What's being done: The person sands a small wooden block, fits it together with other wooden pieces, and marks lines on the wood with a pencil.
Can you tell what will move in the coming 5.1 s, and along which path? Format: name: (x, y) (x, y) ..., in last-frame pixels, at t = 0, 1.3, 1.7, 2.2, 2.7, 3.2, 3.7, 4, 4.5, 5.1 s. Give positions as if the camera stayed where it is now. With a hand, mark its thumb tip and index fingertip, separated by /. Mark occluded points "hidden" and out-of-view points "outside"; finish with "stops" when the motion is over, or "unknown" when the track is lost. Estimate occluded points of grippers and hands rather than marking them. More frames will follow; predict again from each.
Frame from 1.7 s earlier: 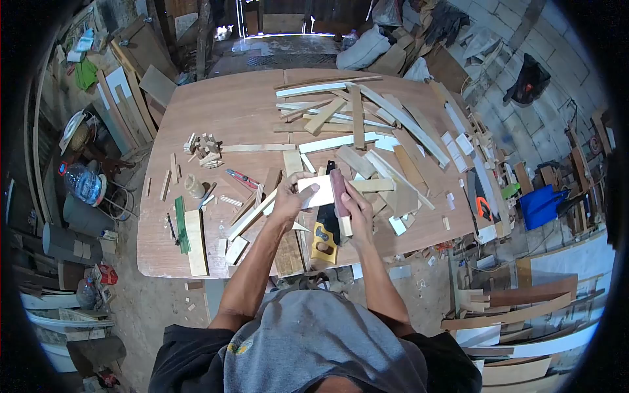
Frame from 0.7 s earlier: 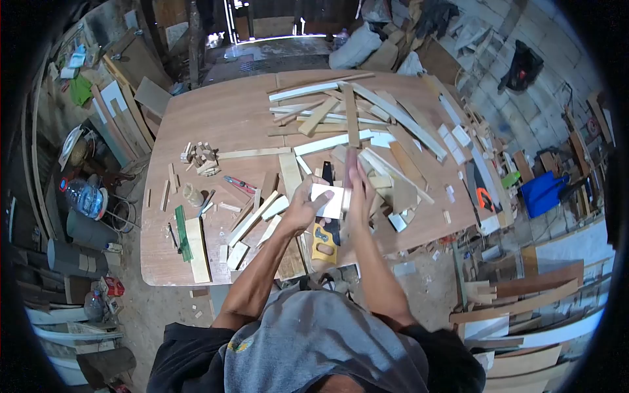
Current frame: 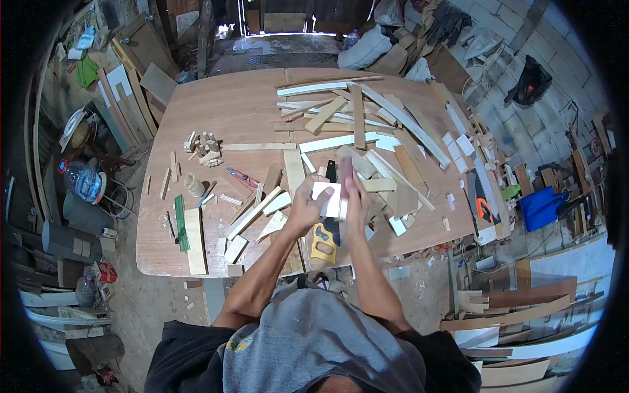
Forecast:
small square wooden block: (326, 199) (300, 191) (306, 196) (304, 192) (295, 207) (301, 203) (308, 204) (312, 201) (328, 199) (337, 199)
sanding block with reddish sandpaper: (345, 187) (320, 210) (325, 194) (329, 189) (300, 198) (313, 194) (341, 193) (342, 201) (347, 189) (357, 189)
left hand: (332, 190)/(328, 185) (305, 180)/(300, 178) (310, 185)/(306, 184) (310, 197)/(297, 179) (287, 187)/(302, 181) (284, 197)/(310, 190) (309, 202)/(312, 190) (310, 202)/(316, 193) (332, 195)/(329, 191) (340, 192)/(336, 189)
right hand: (349, 181)/(349, 170) (323, 199)/(325, 181) (326, 189)/(328, 175) (335, 182)/(330, 171) (303, 200)/(306, 181) (313, 202)/(312, 184) (342, 190)/(346, 174) (338, 209)/(343, 191) (350, 183)/(347, 170) (358, 190)/(357, 177)

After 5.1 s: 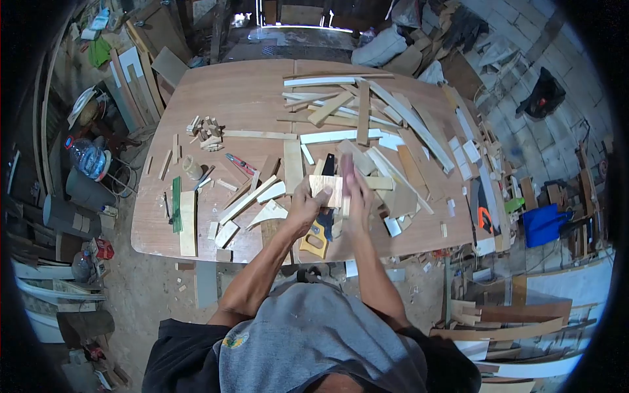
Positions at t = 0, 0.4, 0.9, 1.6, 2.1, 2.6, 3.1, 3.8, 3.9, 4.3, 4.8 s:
small square wooden block: (325, 191) (321, 193) (309, 187) (319, 191) (321, 198) (313, 204) (314, 201) (319, 178) (317, 179) (305, 171) (320, 174)
sanding block with reddish sandpaper: (347, 183) (355, 206) (328, 202) (339, 183) (336, 186) (331, 199) (346, 180) (338, 193) (336, 194) (333, 199) (340, 187)
left hand: (328, 184)/(326, 181) (324, 192)/(321, 185) (314, 177)/(309, 173) (326, 179)/(320, 177) (327, 189)/(323, 188) (321, 184)/(323, 182) (319, 187)/(321, 189) (319, 196)/(328, 180) (317, 205)/(327, 184) (312, 170)/(308, 163) (327, 172)/(326, 166)
right hand: (347, 183)/(349, 171) (361, 199)/(356, 186) (334, 195)/(331, 181) (340, 180)/(344, 166) (338, 191)/(340, 173) (336, 204)/(336, 184) (342, 190)/(344, 174) (350, 187)/(338, 179) (346, 188)/(334, 180) (339, 193)/(339, 179) (345, 183)/(344, 169)

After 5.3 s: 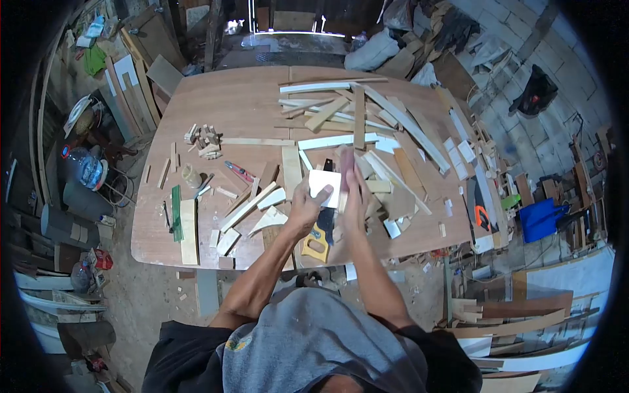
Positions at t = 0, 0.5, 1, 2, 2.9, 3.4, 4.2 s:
small square wooden block: (324, 189) (317, 182) (320, 180) (314, 182) (291, 173) (294, 179) (290, 178)
sanding block with reddish sandpaper: (346, 178) (338, 178) (338, 192) (336, 162) (315, 228) (322, 219) (313, 228)
left hand: (332, 187)/(328, 178) (325, 181)/(323, 175) (323, 177)/(321, 169) (321, 182)/(320, 174) (297, 171)/(295, 164) (301, 175)/(293, 165) (297, 176)/(288, 164)
right hand: (351, 172)/(350, 161) (343, 178)/(345, 164) (339, 184)/(343, 169) (341, 161)/(343, 150) (316, 222)/(319, 205) (327, 215)/(329, 198) (315, 224)/(318, 206)

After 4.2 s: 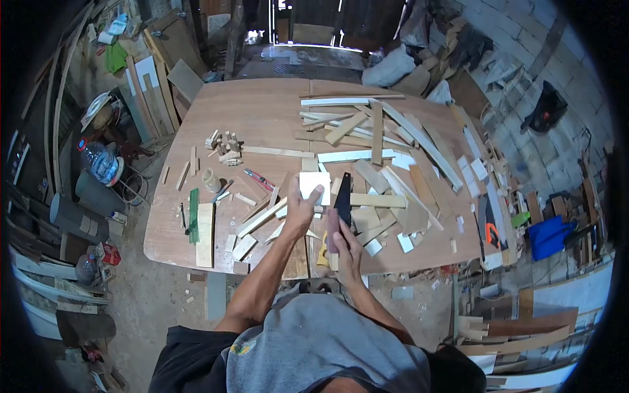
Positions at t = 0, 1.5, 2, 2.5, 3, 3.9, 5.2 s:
small square wooden block: (314, 188) (339, 200) (325, 185) (326, 187) (335, 198) (334, 199) (342, 199)
sanding block with reddish sandpaper: (333, 237) (365, 182) (350, 199) (344, 212) (359, 190) (353, 200) (362, 205)
left hand: (322, 186)/(312, 174) (345, 199)/(337, 187) (332, 183)/(325, 173) (333, 186)/(325, 175) (340, 206)/(331, 184) (339, 188)/(335, 182) (346, 195)/(348, 193)
right hand: (336, 232)/(339, 216) (371, 175)/(372, 163) (355, 191)/(356, 177) (350, 203)/(351, 189) (363, 186)/(363, 173) (355, 192)/(359, 178) (360, 205)/(365, 188)

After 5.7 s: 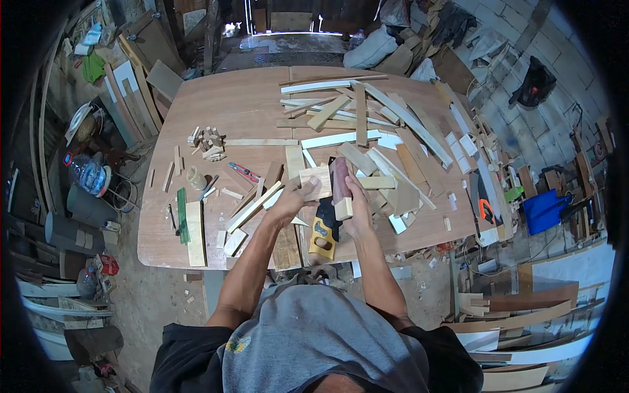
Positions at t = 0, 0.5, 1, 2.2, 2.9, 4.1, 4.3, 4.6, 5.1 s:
small square wooden block: (316, 183) (332, 189) (331, 188) (320, 189) (283, 184) (247, 176) (242, 172) (236, 171) (228, 165)
sanding block with reddish sandpaper: (341, 188) (350, 193) (352, 176) (339, 170) (315, 159) (253, 187) (262, 154) (250, 149) (249, 169)
left hand: (318, 180)/(319, 174) (339, 181)/(334, 180) (338, 180)/(334, 178) (325, 181)/(322, 181) (285, 173)/(285, 171) (248, 172)/(248, 164) (243, 167)/(243, 160) (237, 168)/(237, 158) (224, 174)/(226, 155)
right hand: (347, 180)/(342, 170) (353, 184)/(355, 171) (356, 174)/(356, 162) (342, 165)/(345, 154) (315, 146)/(317, 135) (252, 182)/(261, 163) (261, 146)/(270, 136) (247, 142)/(257, 129) (251, 162)/(257, 148)

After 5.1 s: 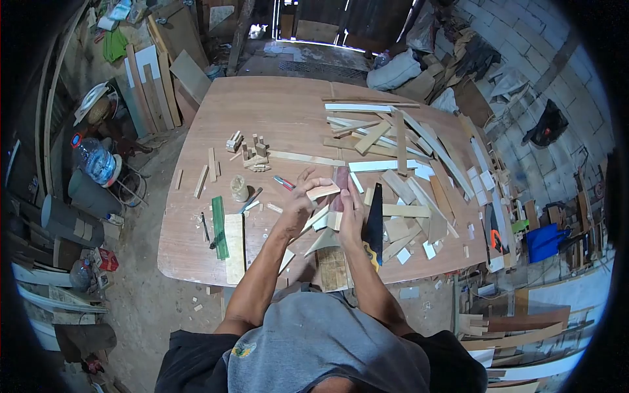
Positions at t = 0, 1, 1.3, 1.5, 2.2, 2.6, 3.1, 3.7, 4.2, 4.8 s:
small square wooden block: (323, 192) (316, 192) (311, 202) (296, 200) (312, 218) (317, 221) (318, 232) (280, 272) (297, 295) (334, 261)
sanding block with reddish sandpaper: (338, 197) (332, 216) (341, 177) (322, 211) (322, 186) (325, 177) (343, 221) (344, 218) (359, 215) (359, 215)
left hand: (317, 201)/(321, 180) (318, 189)/(318, 181) (313, 202)/(309, 189) (300, 190)/(297, 183) (314, 204)/(313, 205) (321, 209)/(320, 209) (325, 233)/(315, 217) (279, 272)/(270, 261) (297, 297)/(286, 286) (328, 272)/(323, 259)
right hand: (346, 191)/(346, 176) (335, 204)/(338, 188) (343, 170)/(342, 156) (320, 207)/(319, 189) (327, 187)/(325, 175) (330, 170)/(328, 160) (345, 216)/(352, 204) (342, 223)/(346, 208) (327, 267)/(321, 256) (340, 261)/(344, 259)

